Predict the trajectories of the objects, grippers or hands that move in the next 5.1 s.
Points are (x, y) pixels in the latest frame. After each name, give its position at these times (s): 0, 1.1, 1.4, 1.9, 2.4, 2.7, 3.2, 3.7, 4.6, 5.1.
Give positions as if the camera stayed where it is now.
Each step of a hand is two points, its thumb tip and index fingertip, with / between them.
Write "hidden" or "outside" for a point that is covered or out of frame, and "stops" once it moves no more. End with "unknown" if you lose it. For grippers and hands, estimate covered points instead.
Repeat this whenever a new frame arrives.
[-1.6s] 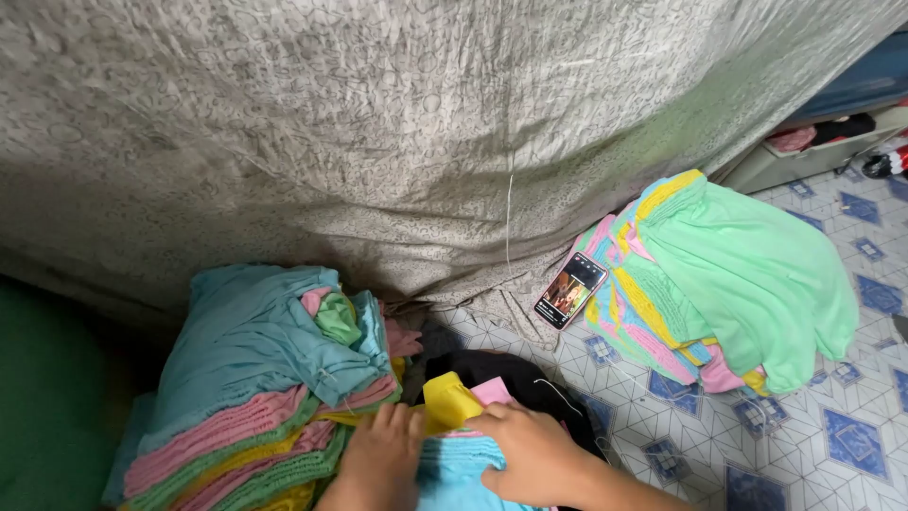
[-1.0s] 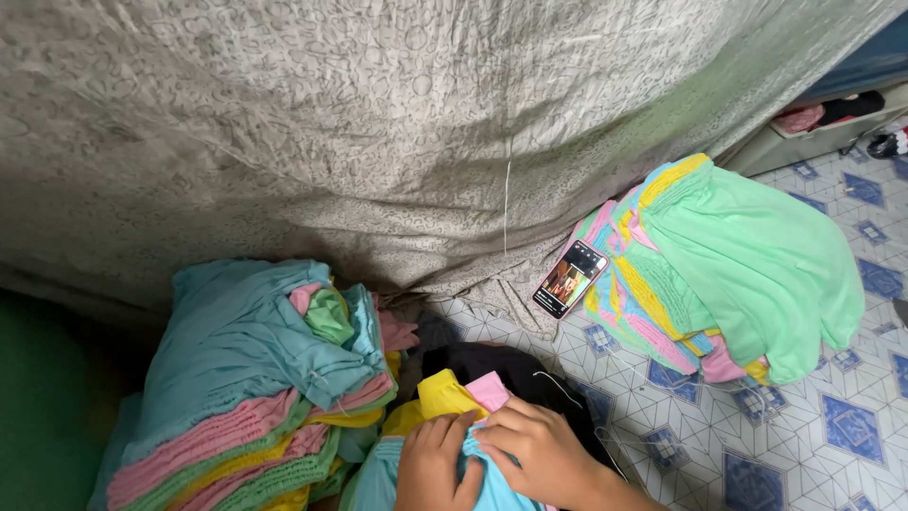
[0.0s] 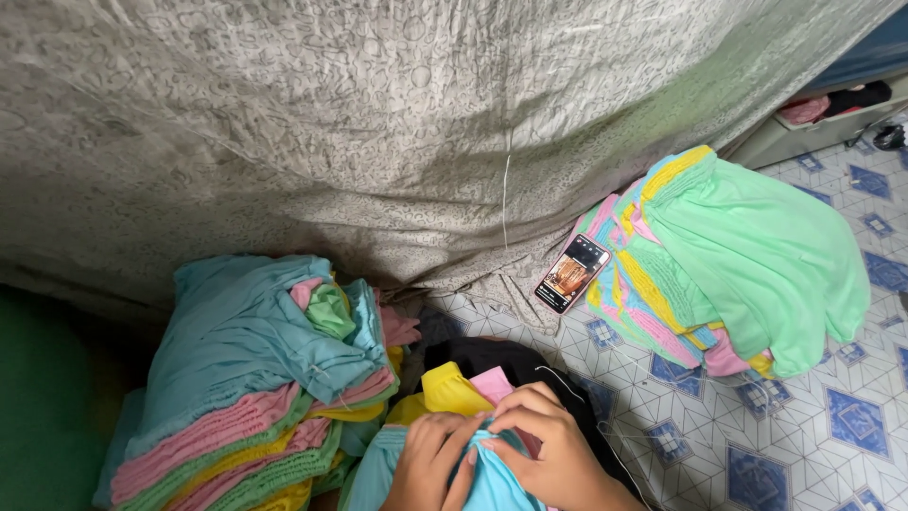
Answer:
stack of blue, pink, green and yellow shorts: (475, 446) (458, 435) (458, 437) (458, 437) (456, 437) (453, 435) (453, 435) (453, 430) (445, 440) (447, 441)
left hand: (473, 450)/(487, 413) (472, 468)/(483, 429) (473, 469)/(482, 430) (471, 471)/(482, 433) (470, 473)/(482, 437) (473, 465)/(483, 424) (467, 468)/(476, 431) (474, 466)/(485, 426) (459, 483)/(475, 441) (466, 479)/(484, 437)
right hand: (484, 437)/(490, 435) (499, 437)/(485, 414) (498, 429)/(493, 423) (500, 441)/(502, 439) (489, 453)/(493, 447) (486, 457)/(487, 451) (487, 465)/(474, 458) (483, 462)/(480, 457) (490, 437)/(485, 412) (493, 442)/(490, 437)

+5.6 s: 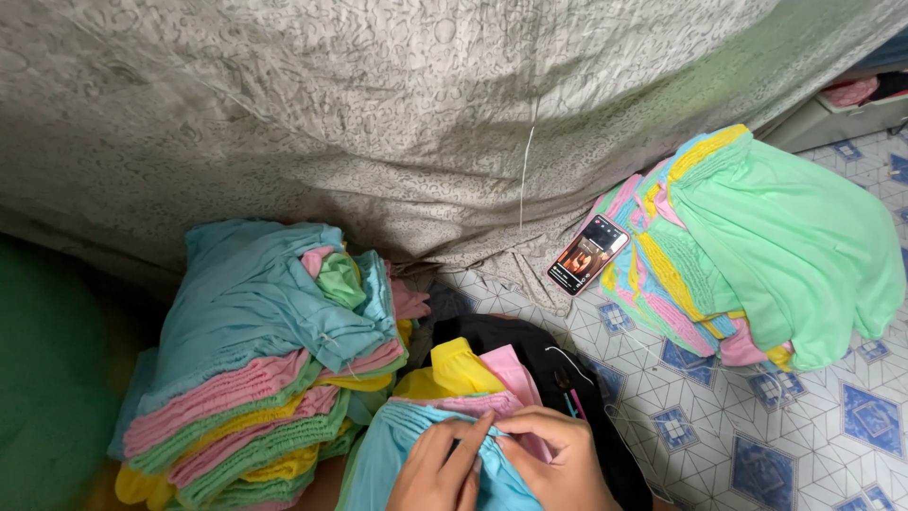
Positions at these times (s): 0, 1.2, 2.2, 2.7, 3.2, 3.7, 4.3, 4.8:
left hand: (481, 454)/(491, 408) (475, 453)/(497, 411) (482, 453)/(504, 407) (452, 475)/(483, 433) (463, 477)/(495, 431) (463, 477)/(496, 423) (469, 462)/(486, 416) (461, 469)/(492, 420)
right hand: (499, 436)/(494, 429) (494, 445)/(487, 436) (492, 446)/(491, 437) (506, 425)/(494, 406) (506, 425)/(501, 428) (500, 429)/(495, 407) (492, 448)/(482, 391) (512, 432)/(488, 414)

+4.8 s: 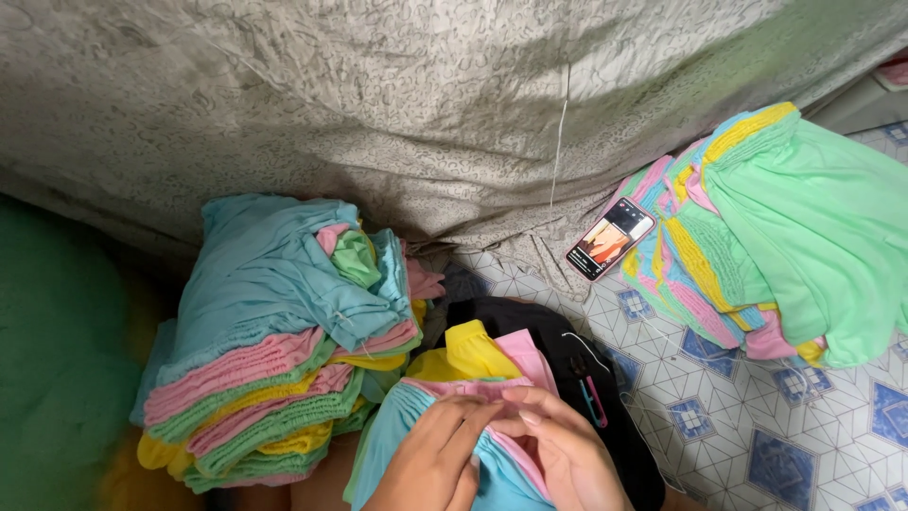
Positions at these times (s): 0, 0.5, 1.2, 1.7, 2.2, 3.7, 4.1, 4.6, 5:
stack of blue, pink, green and yellow shorts: (465, 395) (472, 404) (483, 428) (484, 435) (484, 426) (488, 435) (483, 434) stops
left hand: (473, 453)/(506, 405) (461, 462)/(497, 417) (474, 448)/(501, 399) (470, 438)/(493, 396) (458, 453)/(493, 408) (469, 447)/(500, 398) (471, 438)/(492, 391) (463, 435)/(498, 393) (454, 454)/(490, 406)
right hand: (526, 417)/(501, 398) (518, 394)/(511, 387) (509, 426)/(503, 420) (499, 422)/(486, 413) (510, 399)/(499, 379) (507, 404)/(499, 394) (496, 419)/(494, 371) (503, 402)/(491, 370) (491, 399)/(496, 378)

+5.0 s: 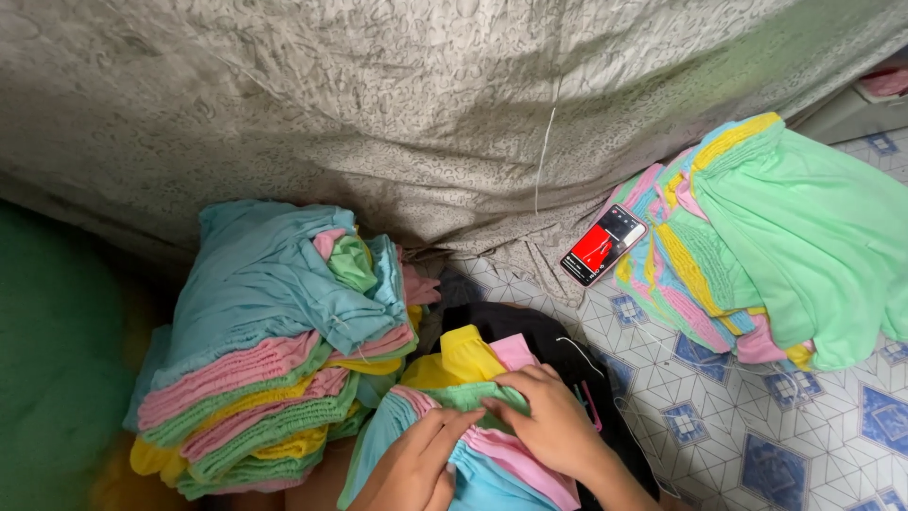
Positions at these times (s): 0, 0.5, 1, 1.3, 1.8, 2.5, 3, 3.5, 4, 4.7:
left hand: (449, 458)/(485, 410) (432, 454)/(471, 419) (443, 449)/(477, 412) (447, 453)/(473, 406) (443, 445)/(469, 398) (438, 464)/(477, 417) (436, 463)/(482, 414) (444, 462)/(481, 402) (439, 452)/(479, 393) (430, 458)/(469, 407)
right hand: (486, 404)/(491, 383) (486, 406)/(479, 396) (485, 404)/(482, 401) (474, 421)/(468, 384) (476, 420)/(467, 394) (505, 394)/(497, 385) (510, 413)/(510, 404) (484, 426)/(478, 414) (497, 396)/(475, 402) (502, 420)/(491, 404)

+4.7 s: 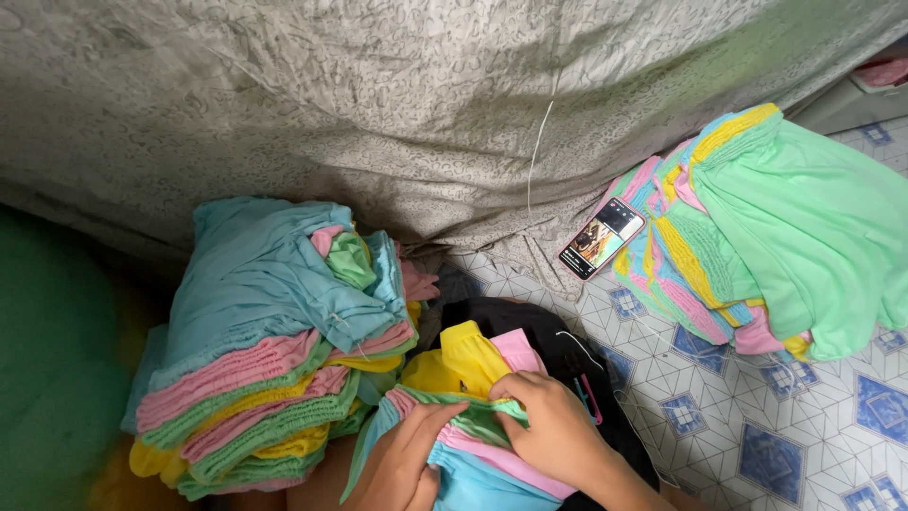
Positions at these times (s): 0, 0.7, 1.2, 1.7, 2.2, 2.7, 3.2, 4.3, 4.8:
left hand: (431, 455)/(470, 404) (455, 463)/(495, 395) (447, 460)/(484, 399) (443, 467)/(483, 403) (446, 452)/(476, 397) (439, 480)/(481, 412) outside/(469, 447) (440, 475)/(479, 401) (446, 460)/(486, 393)
right hand: (502, 416)/(491, 400) (491, 413)/(484, 372) (487, 412)/(485, 377) (487, 430)/(483, 386) (478, 420)/(480, 378) (504, 400)/(474, 402) (460, 410)/(451, 402) (490, 420)/(485, 381) (482, 409)/(475, 373)

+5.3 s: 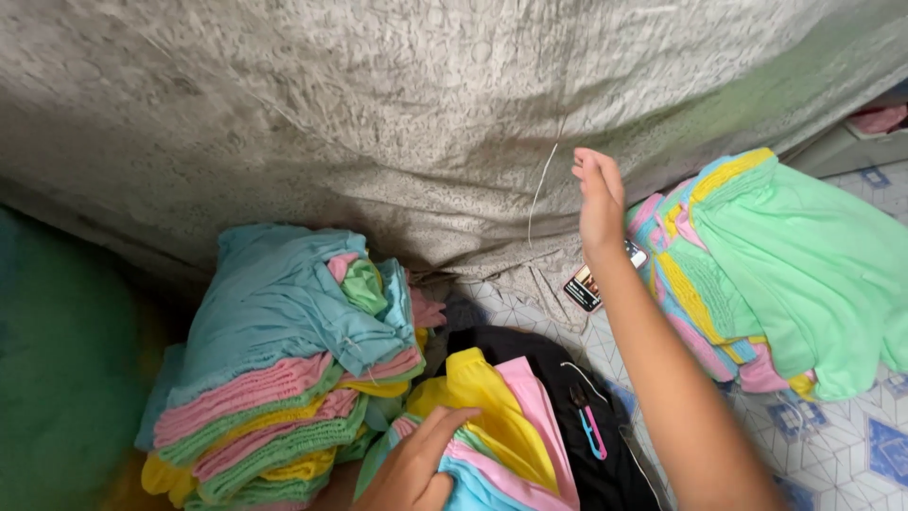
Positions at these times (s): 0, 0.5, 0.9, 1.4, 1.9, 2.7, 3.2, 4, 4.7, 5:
stack of blue, pink, green and yellow shorts: (480, 443) (481, 431) (483, 443) (474, 457) (474, 462) (477, 466) (479, 466) (474, 467) (469, 455) (467, 455)
needle with white thread: (556, 146) (577, 217) (536, 355) outside outside (481, 507) (483, 505) (499, 480) (482, 434) (474, 428)
left hand: (448, 464)/(487, 412) (451, 449)/(481, 397) (472, 452)/(486, 394) (462, 459)/(462, 390) (464, 469)/(466, 396) (465, 493)/(478, 423) (473, 491)/(484, 421) (469, 477)/(497, 445) (461, 474)/(480, 437) (447, 469)/(469, 433)
right hand: (589, 159)/(577, 153) (597, 210)/(579, 219) (515, 490)/(510, 510) outside outside outside (498, 506)/(491, 500) (485, 473)/(482, 460) (480, 468)/(484, 450) (480, 443)/(491, 462)

